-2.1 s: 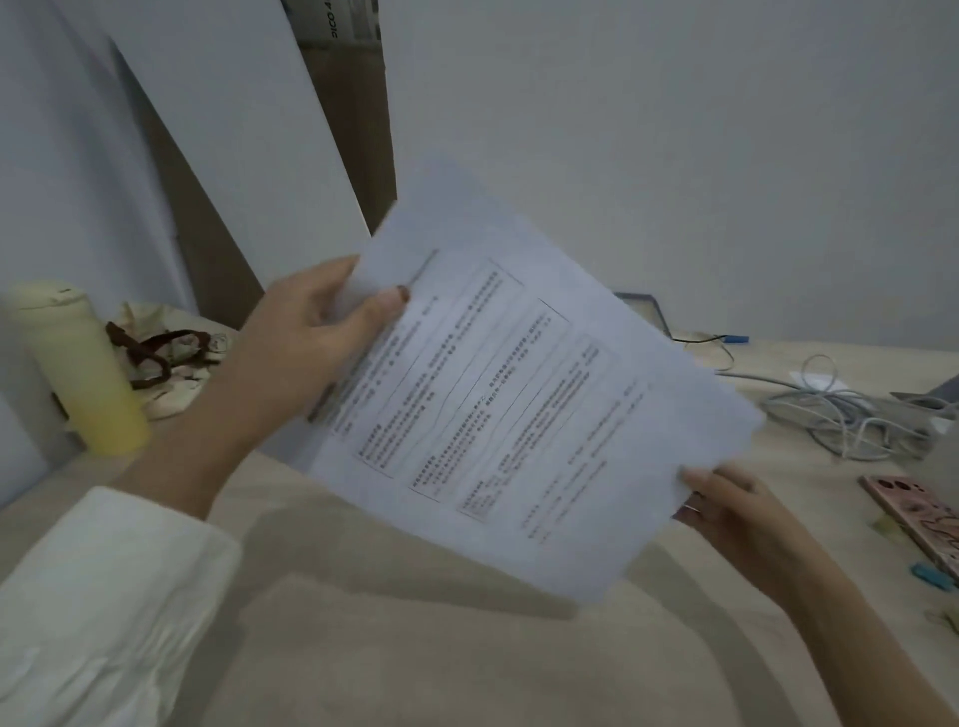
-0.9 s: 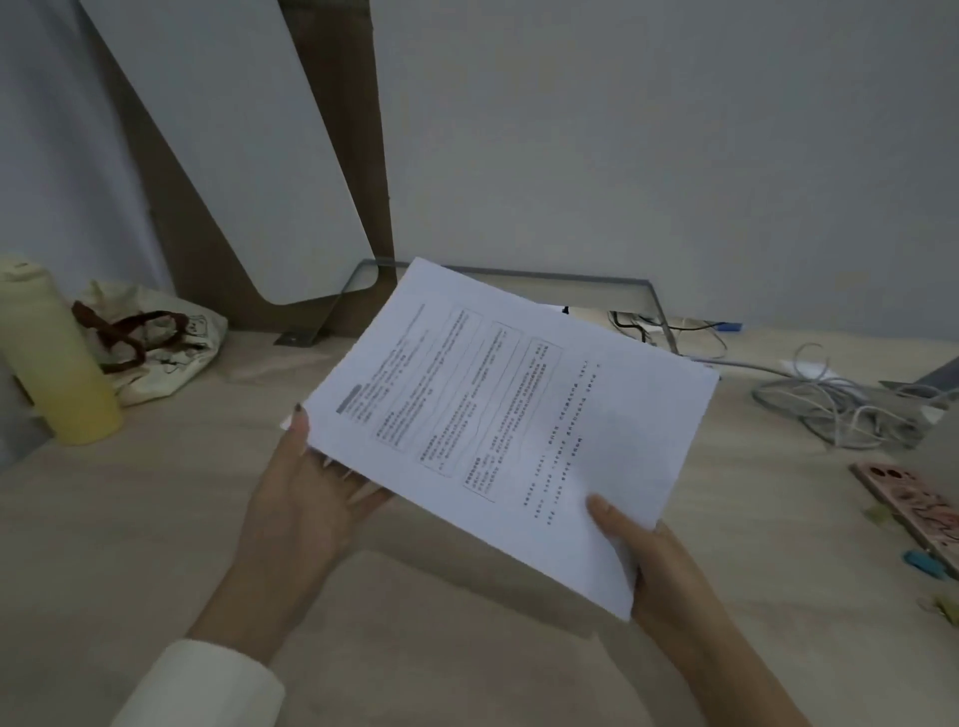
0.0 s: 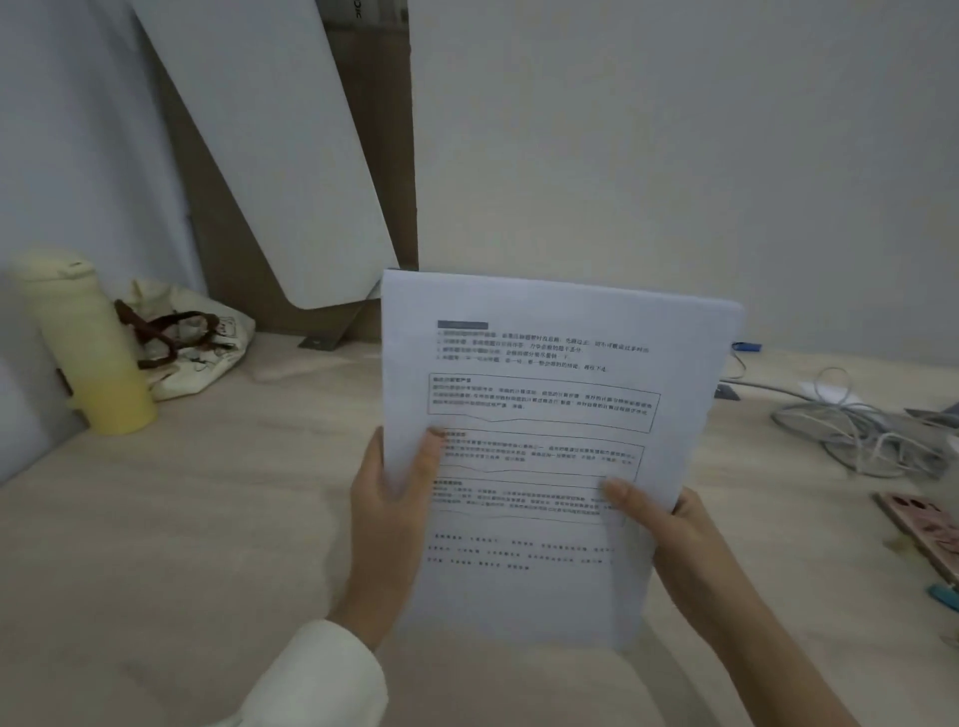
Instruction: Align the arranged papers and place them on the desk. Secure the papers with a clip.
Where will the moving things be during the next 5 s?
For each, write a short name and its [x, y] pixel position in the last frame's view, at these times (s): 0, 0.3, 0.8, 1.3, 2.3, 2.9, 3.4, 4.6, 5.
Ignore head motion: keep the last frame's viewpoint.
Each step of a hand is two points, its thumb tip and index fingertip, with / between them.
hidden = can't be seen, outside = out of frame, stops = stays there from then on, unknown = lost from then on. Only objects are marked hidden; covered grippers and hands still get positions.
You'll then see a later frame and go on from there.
stack of printed white papers: [539, 457] [556, 449] [577, 454] [591, 569] [639, 568] [529, 530] [482, 530] [481, 513] [480, 514]
teal binder clip: [944, 597] [944, 597] [944, 597] [944, 597] [944, 597] [746, 501] [585, 423] [401, 411] [405, 414]
yellow binder clip: [896, 544] [896, 544] [896, 544] [896, 544] hidden [684, 484] [628, 479] stops
left hand: [441, 428]/[440, 404] [453, 445]/[450, 415] [495, 463]/[500, 435] [510, 466]/[520, 462] [579, 471]/[586, 470] [476, 449]/[485, 450] [418, 448]/[426, 441] [416, 451]/[421, 449] [416, 454]/[419, 446]
right hand: [609, 494]/[579, 451] [619, 483]/[596, 455] [642, 463]/[620, 448] [659, 565]/[637, 552] [838, 537]/[867, 513] [659, 490]/[647, 473] [643, 430]/[618, 421] [444, 437]/[440, 441] [442, 437]/[439, 441]

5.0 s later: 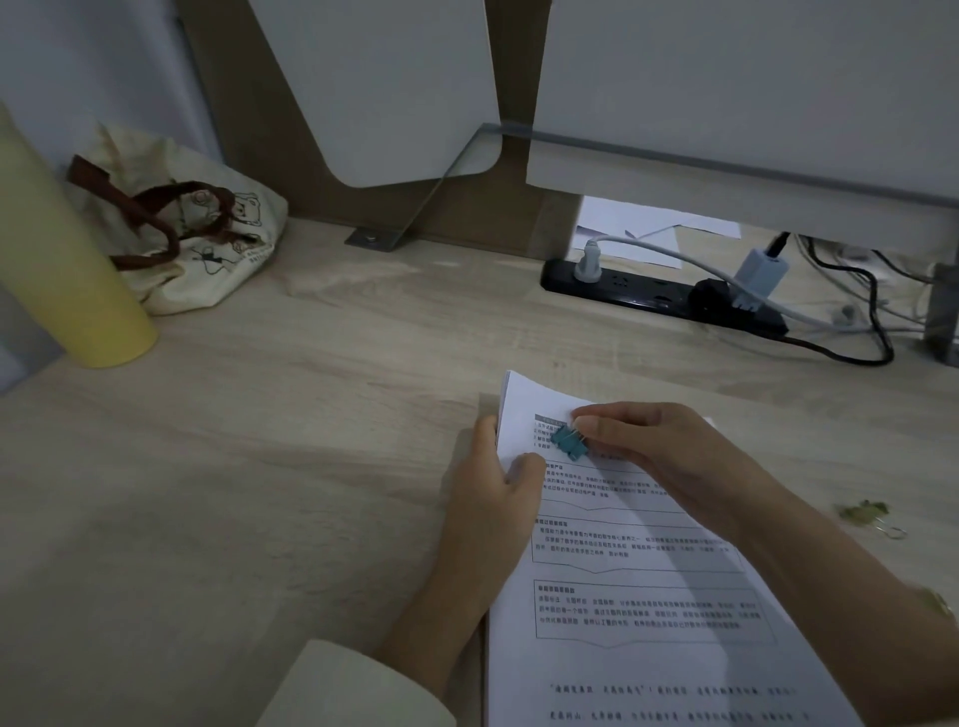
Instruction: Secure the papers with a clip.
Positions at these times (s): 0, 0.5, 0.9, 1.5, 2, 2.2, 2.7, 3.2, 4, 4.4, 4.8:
stack of printed white papers: [641, 570] [646, 578] [646, 572] [645, 555] [643, 559] [647, 562] [651, 607] [657, 614] [660, 605] stops
teal binder clip: [568, 441] [571, 445] [573, 385] [558, 364] [561, 377] [557, 380] [543, 414] [534, 434] [533, 439] [532, 441] hidden
yellow binder clip: [865, 513] [865, 513] [865, 513] [865, 513] [865, 513] [865, 513] [865, 513] [811, 465] [561, 445] [650, 406] [656, 414]
left hand: [532, 448]/[534, 432] [516, 416]/[520, 436] [534, 418]/[535, 431] [541, 417]/[553, 431] [547, 415]/[564, 423] [544, 417]/[555, 430] [528, 438]/[538, 396] [524, 427]/[524, 410] [550, 418]/[562, 437] [569, 418]/[560, 388] [635, 454]/[570, 433]
right hand: [574, 424]/[563, 424] [572, 437]/[568, 426] [577, 391]/[577, 374] [562, 358]/[562, 358] [558, 369]/[562, 365] [558, 368]/[540, 353] [863, 495]/[862, 478] [795, 458]/[805, 488] [563, 404]/[594, 469] [652, 379]/[663, 424] [658, 389]/[679, 431]

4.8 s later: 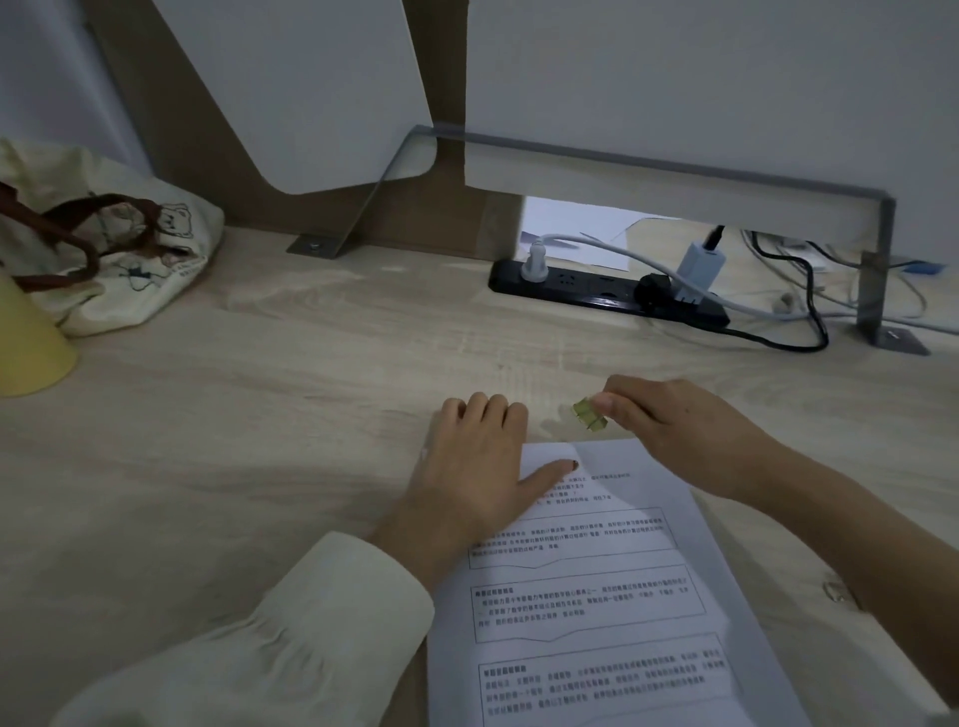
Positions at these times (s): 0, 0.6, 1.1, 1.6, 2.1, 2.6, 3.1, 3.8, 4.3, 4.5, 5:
stack of printed white papers: [587, 607] [581, 620] [590, 635] [608, 683] [615, 683] [593, 677] [604, 679] [589, 676] [595, 688] [598, 690] [603, 694]
teal binder clip: hidden hidden hidden hidden hidden hidden [424, 489] [425, 506] [427, 509] stops
yellow binder clip: [589, 414] [553, 444] [577, 433] [592, 462] [599, 469] [540, 475] [551, 478] hidden hidden hidden hidden
yellow binder clip: [857, 588] [857, 588] [857, 588] [857, 588] [857, 588] [857, 588] [818, 597] [644, 472] [625, 474] [614, 460] [617, 461]
left hand: [572, 454]/[514, 436] [529, 451]/[533, 456] [557, 438]/[556, 447] [574, 451]/[572, 455] [564, 449]/[569, 452] [545, 482]/[531, 449] [576, 490]/[564, 449] [631, 497]/[591, 472] [628, 483]/[617, 494] [641, 485]/[625, 494] [636, 477]/[625, 492]
right hand: [589, 389]/[610, 430] [543, 419]/[572, 437] [552, 404]/[613, 416] [568, 436]/[614, 450] [579, 458]/[615, 451] [841, 582]/[843, 568] [782, 573]/[825, 592] [635, 420]/[651, 455] [625, 464]/[619, 467] [626, 473]/[604, 440] [617, 459]/[611, 459]

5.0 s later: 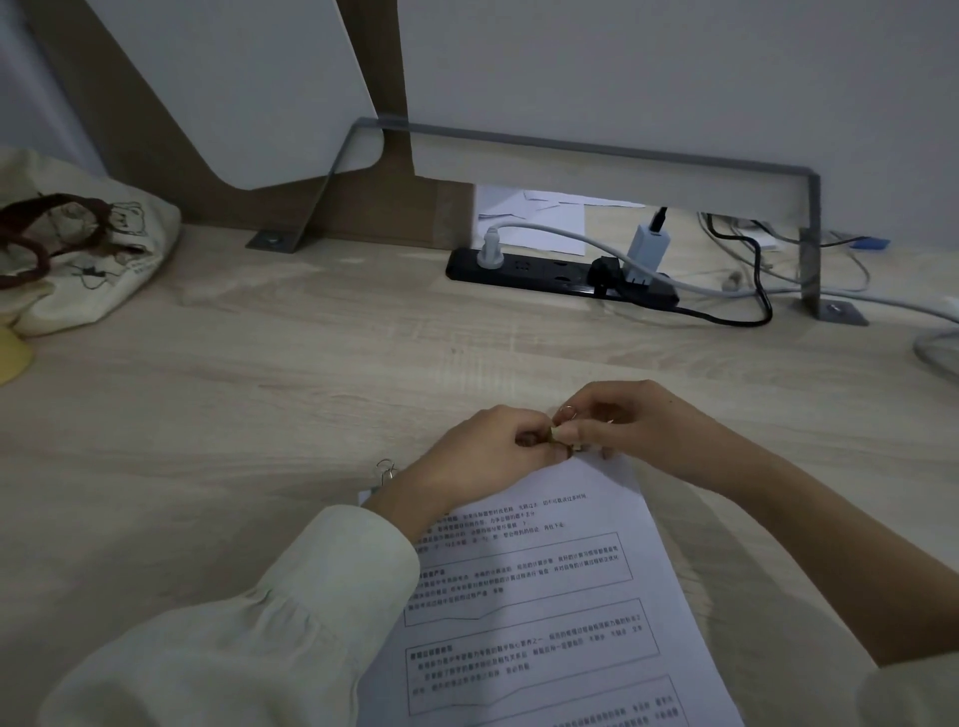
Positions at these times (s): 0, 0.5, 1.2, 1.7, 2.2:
stack of printed white papers: [532, 645] [531, 645] [532, 642] [587, 608] [393, 496]
teal binder clip: [378, 489] [380, 490] [386, 481] [355, 411] [322, 336]
yellow binder clip: hidden hidden hidden [542, 428] [416, 337]
yellow binder clip: [560, 435] [589, 449] [605, 449] [630, 405] [505, 337]
left hand: [572, 446]/[564, 462] [574, 458]/[579, 469] [586, 447]/[590, 458] [545, 381]/[552, 342] [277, 501]/[268, 454]
right hand: [551, 429]/[549, 430] [572, 424]/[569, 431] [596, 416]/[576, 438] [727, 603]/[685, 554] [512, 491]/[493, 453]

